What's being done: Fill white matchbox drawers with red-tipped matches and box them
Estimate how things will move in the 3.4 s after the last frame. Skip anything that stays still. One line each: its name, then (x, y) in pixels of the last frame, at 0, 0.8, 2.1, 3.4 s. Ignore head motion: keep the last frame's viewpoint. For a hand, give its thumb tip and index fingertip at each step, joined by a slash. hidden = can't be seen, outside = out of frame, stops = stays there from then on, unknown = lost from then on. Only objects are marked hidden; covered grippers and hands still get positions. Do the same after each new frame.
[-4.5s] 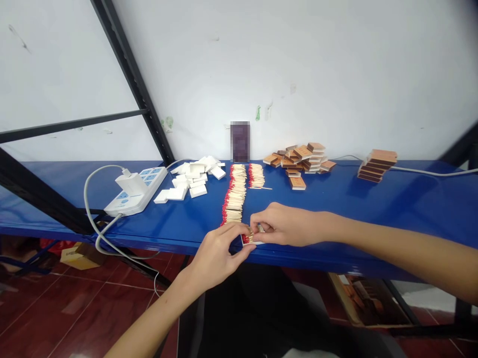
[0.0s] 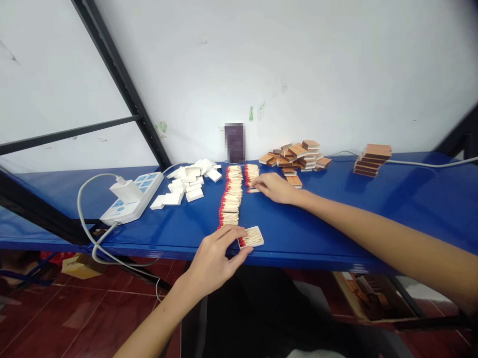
small bunch of red-tipped matches: (254, 190) hidden (262, 201) (247, 233)
left hand: (249, 247)/(250, 237) (249, 247)/(251, 238) (248, 246)/(250, 230) (249, 247)/(246, 226)

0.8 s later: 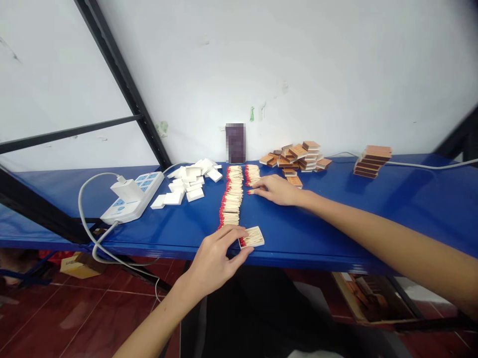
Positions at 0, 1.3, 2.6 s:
small bunch of red-tipped matches: hidden (262, 201) (248, 233)
left hand: (250, 247)/(251, 238) (249, 246)/(250, 230) (249, 247)/(247, 226)

